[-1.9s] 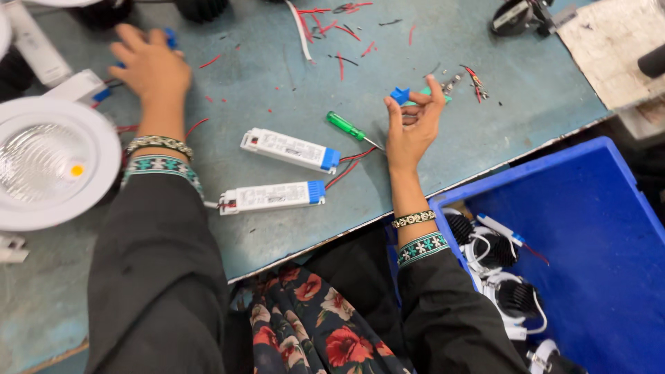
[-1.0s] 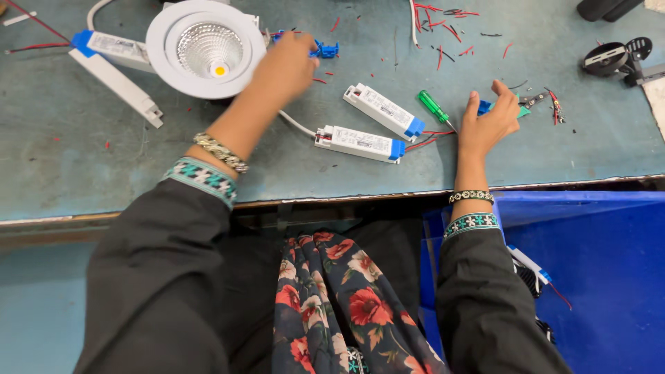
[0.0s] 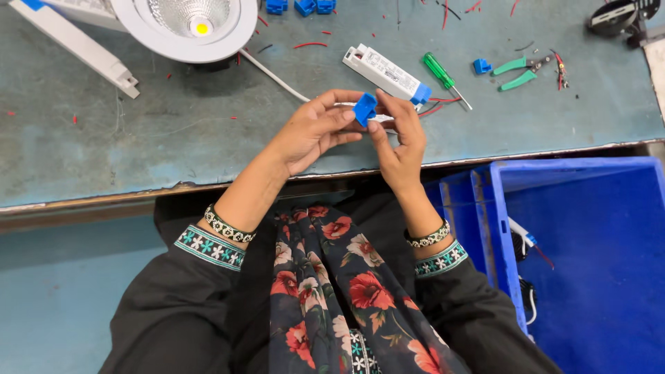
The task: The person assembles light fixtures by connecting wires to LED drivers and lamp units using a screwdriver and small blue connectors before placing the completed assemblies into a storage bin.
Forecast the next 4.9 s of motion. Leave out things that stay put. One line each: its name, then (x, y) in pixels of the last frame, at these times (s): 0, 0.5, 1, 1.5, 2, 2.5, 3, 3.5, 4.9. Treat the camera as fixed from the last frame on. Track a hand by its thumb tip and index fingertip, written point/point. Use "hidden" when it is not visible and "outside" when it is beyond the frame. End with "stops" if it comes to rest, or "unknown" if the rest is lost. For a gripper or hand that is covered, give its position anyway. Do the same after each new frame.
small blue terminal cap: (365, 108) (350, 120) (338, 146) (343, 129) (334, 121) (319, 120) (336, 103) (339, 106) (348, 106)
left hand: (349, 112)/(360, 97) (352, 137)/(352, 103) (333, 162)/(335, 133) (323, 146)/(326, 111) (332, 144)/(331, 105) (320, 139)/(321, 104) (330, 117)/(341, 89) (332, 121)/(339, 96) (326, 114)/(329, 101)
right hand: (371, 121)/(376, 93) (350, 142)/(363, 106) (340, 161)/(342, 129) (344, 144)/(349, 110) (333, 131)/(350, 85) (354, 116)/(349, 94) (359, 119)/(365, 97) (360, 122)/(367, 101) (370, 111)/(372, 89)

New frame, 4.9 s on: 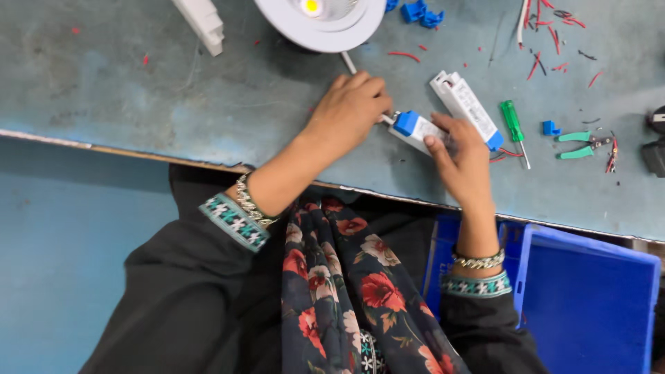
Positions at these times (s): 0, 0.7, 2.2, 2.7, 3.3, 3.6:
round white LED downlight: (320, 8) (320, 8) (320, 8) outside outside outside
white LED driver with lamp cable: (432, 139) (428, 135) (460, 137) stops
left hand: (379, 122)/(387, 110) (389, 109)/(392, 107) (379, 131)/(386, 106) (375, 131)/(373, 120) (323, 77)/(297, 45) (288, 17)/outside
right hand: (425, 135)/(434, 114) (396, 140)/(410, 111) (426, 90)/(433, 80) outside outside outside

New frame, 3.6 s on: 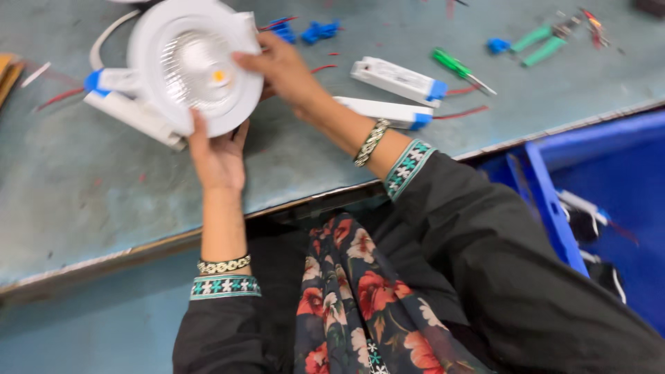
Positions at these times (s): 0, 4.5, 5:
round white LED downlight: (195, 68) (605, 354) (614, 350)
right hand: (237, 54)/(239, 41) (563, 355)/(609, 361) (570, 356)/(617, 358)

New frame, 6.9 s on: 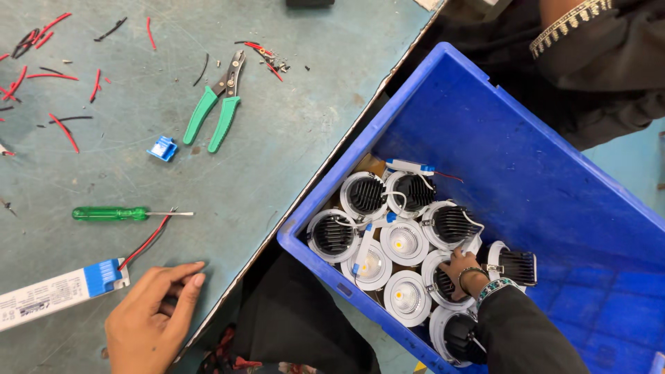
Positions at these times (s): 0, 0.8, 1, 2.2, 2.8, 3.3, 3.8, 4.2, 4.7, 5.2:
white LED driver with blue end: hidden hidden hidden outside outside outside outside outside (114, 300) (99, 302)
left hand: (199, 277)/(196, 263) (215, 258)/(213, 249) (213, 263)/(214, 253) outside outside outside outside outside outside unknown
right hand: (457, 300)/(441, 262) (449, 266)/(449, 233) (425, 225)/(431, 209) outside (100, 358)/(100, 348) (106, 352)/(111, 342) (98, 360)/(96, 344) outside/(19, 369) (146, 294)/(110, 293) (139, 301)/(89, 293)

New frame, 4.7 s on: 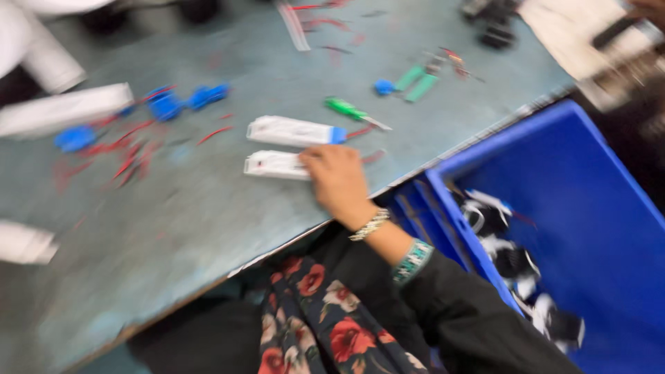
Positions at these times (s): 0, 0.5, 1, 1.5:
white LED driver with blue end: (293, 165) (303, 151) (285, 162) (285, 162)
white LED driver with blue end: (16, 241) (130, 150) (233, 69) (226, 78)
right hand: (308, 173)/(300, 156) (314, 168)/(309, 140) (300, 180)/(294, 152) (300, 173)/(294, 148)

